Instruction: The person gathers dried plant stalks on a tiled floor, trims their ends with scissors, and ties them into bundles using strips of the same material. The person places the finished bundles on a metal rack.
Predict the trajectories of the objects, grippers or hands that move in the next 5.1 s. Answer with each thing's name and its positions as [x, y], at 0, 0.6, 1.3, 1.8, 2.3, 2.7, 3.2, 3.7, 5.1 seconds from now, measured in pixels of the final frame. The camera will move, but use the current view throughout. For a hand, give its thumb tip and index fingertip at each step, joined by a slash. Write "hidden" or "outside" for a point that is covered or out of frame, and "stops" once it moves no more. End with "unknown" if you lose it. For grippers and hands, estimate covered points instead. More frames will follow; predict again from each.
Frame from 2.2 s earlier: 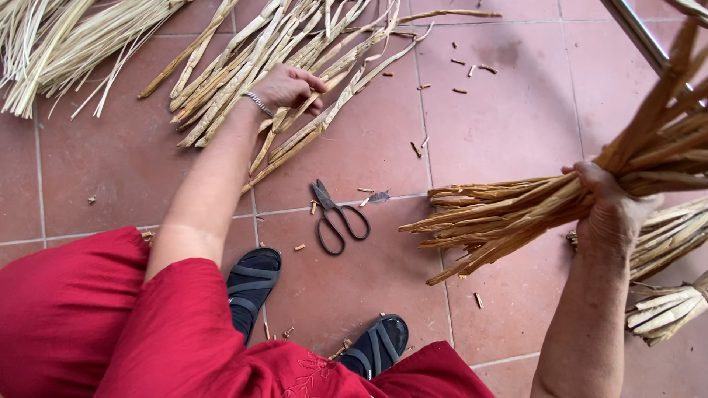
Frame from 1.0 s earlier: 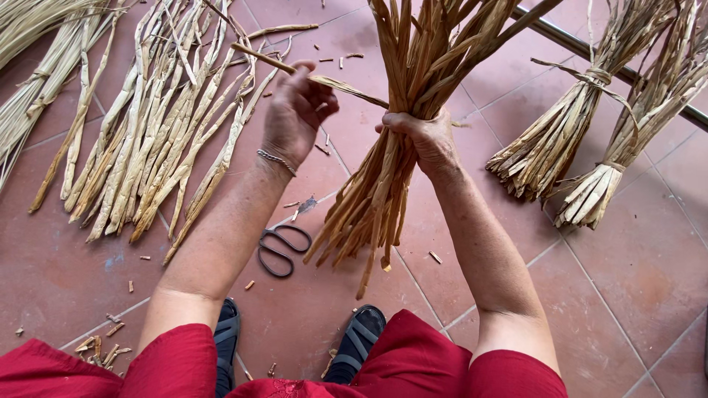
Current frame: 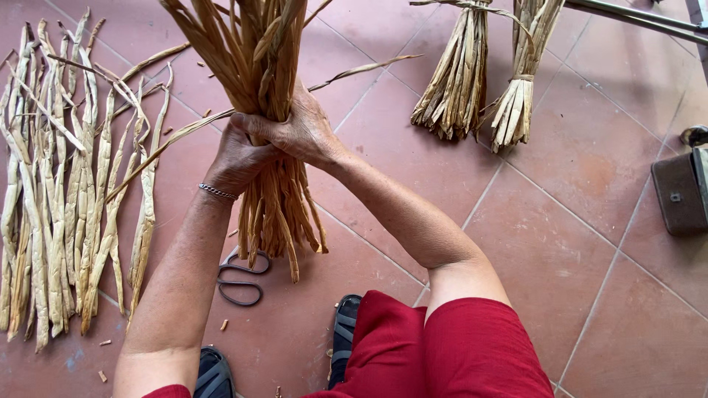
bundle of brown dried stalks: [265, 119] [281, 119] [291, 115] [281, 107] [282, 91] [285, 83] [297, 72] [273, 79] [282, 94]
single dried stalk strip: [227, 114] [247, 103] [264, 118] [250, 115] [249, 117] [249, 116] [236, 123] [269, 102] [298, 87]
left hand: [293, 141]/[288, 120] [307, 138]/[286, 96] [304, 138]/[304, 112] [284, 102]/[298, 99] [297, 103]/[296, 72] [294, 95]/[300, 76] [301, 104]/[293, 87] [286, 87]/[269, 64] [237, 81]/[256, 84]
right hand: [245, 123]/[262, 77] [315, 128]/[313, 128] [299, 125]/[307, 120] [297, 144]/[305, 67] [285, 123]/[294, 83] [298, 109]/[318, 72] [267, 116]/[228, 101] [272, 113]/[272, 107] [306, 70]/[312, 67]

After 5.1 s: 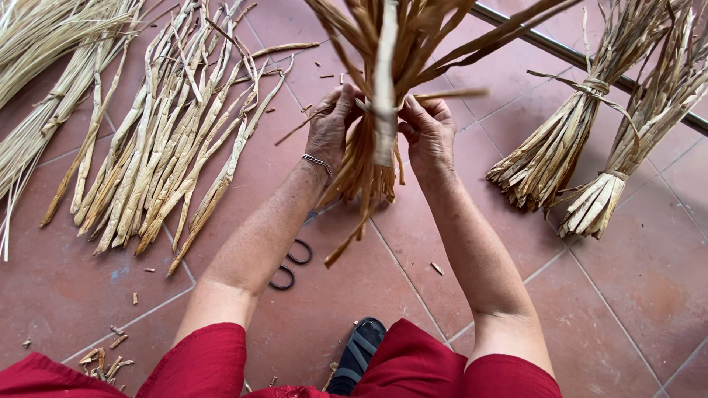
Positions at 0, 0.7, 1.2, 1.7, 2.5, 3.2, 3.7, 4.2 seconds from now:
bundle of brown dried stalks: [379, 111] [385, 121] [410, 119] [412, 117] [404, 122] [402, 130] [398, 141] [393, 142]
single dried stalk strip: [396, 109] [383, 131] [391, 119] [376, 113] [376, 129] [381, 133] [387, 144] [382, 145]
left hand: [347, 87]/[361, 95] [367, 110]/[360, 95] [353, 93]/[354, 101] [363, 126]/[363, 106] [365, 124]/[372, 119] [353, 139]/[358, 131] [363, 158]/[377, 143] [366, 155]/[366, 142]
right hand: [409, 98]/[415, 97] [414, 114]/[400, 103] [384, 125]/[396, 105] [385, 118]/[399, 96] [389, 130]/[393, 110] [398, 127]/[392, 116] [404, 133]/[388, 119] [400, 135]/[382, 123]

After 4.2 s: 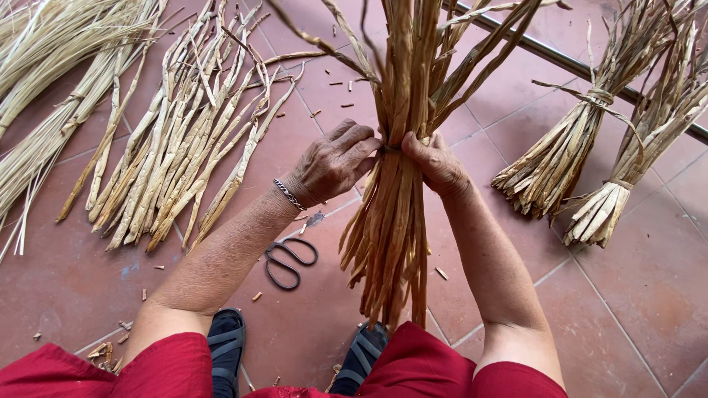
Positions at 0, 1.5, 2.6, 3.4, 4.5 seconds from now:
bundle of brown dried stalks: [400, 146] [415, 112] [382, 131] [363, 139] [374, 126]
left hand: [375, 158]/[375, 145] [389, 124]/[396, 122] [353, 123]/[357, 122] [338, 125]/[337, 126] [359, 125]/[358, 113]
right hand: [408, 139]/[390, 128] [407, 117]/[412, 100] [380, 144]/[381, 127] [353, 153]/[353, 137] [372, 135]/[368, 122]

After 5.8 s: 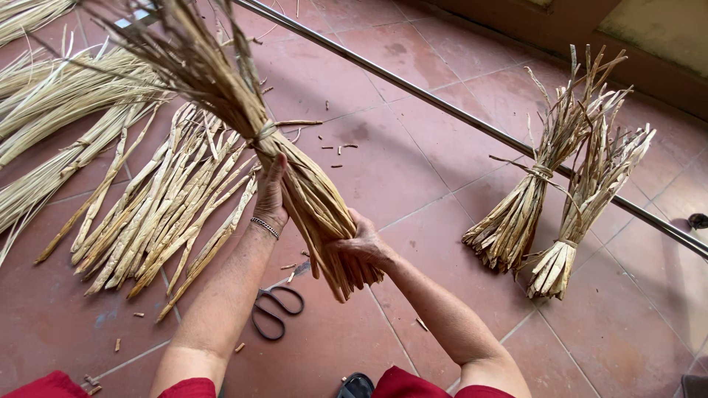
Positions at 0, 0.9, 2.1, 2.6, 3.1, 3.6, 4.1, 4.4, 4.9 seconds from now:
bundle of brown dried stalks: [269, 142] [349, 112] [470, 157] [463, 165] [461, 171] stops
single dried stalk strip: [263, 134] [352, 92] hidden hidden hidden hidden hidden hidden hidden
bunch of tan dried stalks: [171, 193] [171, 193] [171, 193] [171, 193] [171, 193] [171, 193] [171, 193] [187, 192] [216, 192]
left hand: [288, 159]/[287, 148] [332, 220]/[331, 205] [322, 261]/[320, 248] [326, 252]/[327, 237] [300, 216]/[306, 199] [159, 217]/[155, 209] [109, 217]/[103, 216] [134, 203]/[105, 187] [170, 204]/[175, 196]
right hand: [327, 244]/[333, 203] [352, 235]/[360, 216] [464, 199]/[466, 201] [459, 205]/[480, 199] [319, 220]/[319, 216] [336, 277]/[337, 273] [267, 289]/[269, 284] [261, 248]/[274, 246] [246, 240]/[260, 242]

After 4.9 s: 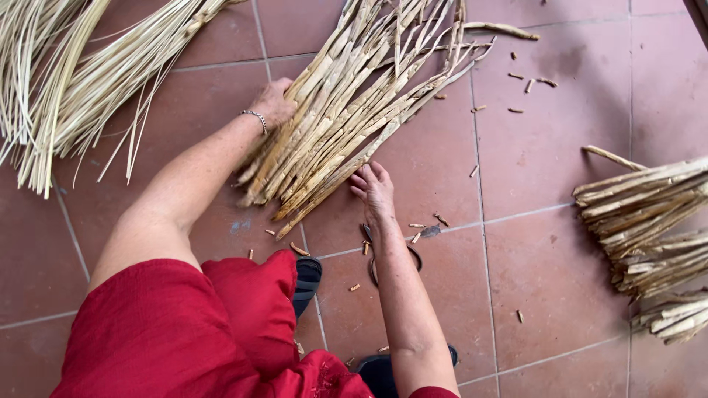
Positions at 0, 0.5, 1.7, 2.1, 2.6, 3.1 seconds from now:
bunch of tan dried stalks: [348, 94] [371, 112] [404, 85] [379, 40] [362, 45] [380, 15]
left hand: [300, 101]/[303, 88] [362, 165]/[347, 145] [342, 168]/[359, 108] [358, 117]/[358, 41] [367, 107]/[375, 18] [386, 101]/[388, 15]
right hand: [365, 164]/[371, 161] [360, 151]/[352, 148] [418, 75]/[425, 46] [369, 45]/[389, 28] [365, 81]/[391, 5] [380, 52]/[383, 14]

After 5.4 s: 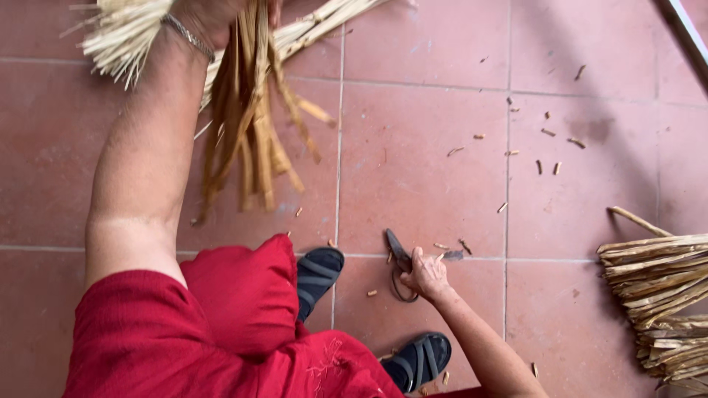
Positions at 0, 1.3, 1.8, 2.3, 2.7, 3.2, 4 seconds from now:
bunch of tan dried stalks: [249, 66] [307, 63] [291, 67] [283, 81] [278, 72] [271, 81] [275, 74]
black metal scissors: [400, 261] [519, 131] [559, 144] [561, 147] [571, 150] [577, 166] [605, 166]
left hand: [287, 11]/[281, 4] [302, 109]/[305, 91] [279, 114]/[298, 83] [265, 122]/[278, 108] [269, 116]/[289, 89] [256, 126]/[275, 105] [262, 119]/[284, 86]
right hand: [403, 271]/[416, 258] [479, 131]/[469, 123] [517, 139]/[507, 127] [516, 145]/[492, 139] [519, 151]/[502, 137] [515, 163]/[504, 135] [530, 160]/[518, 142]

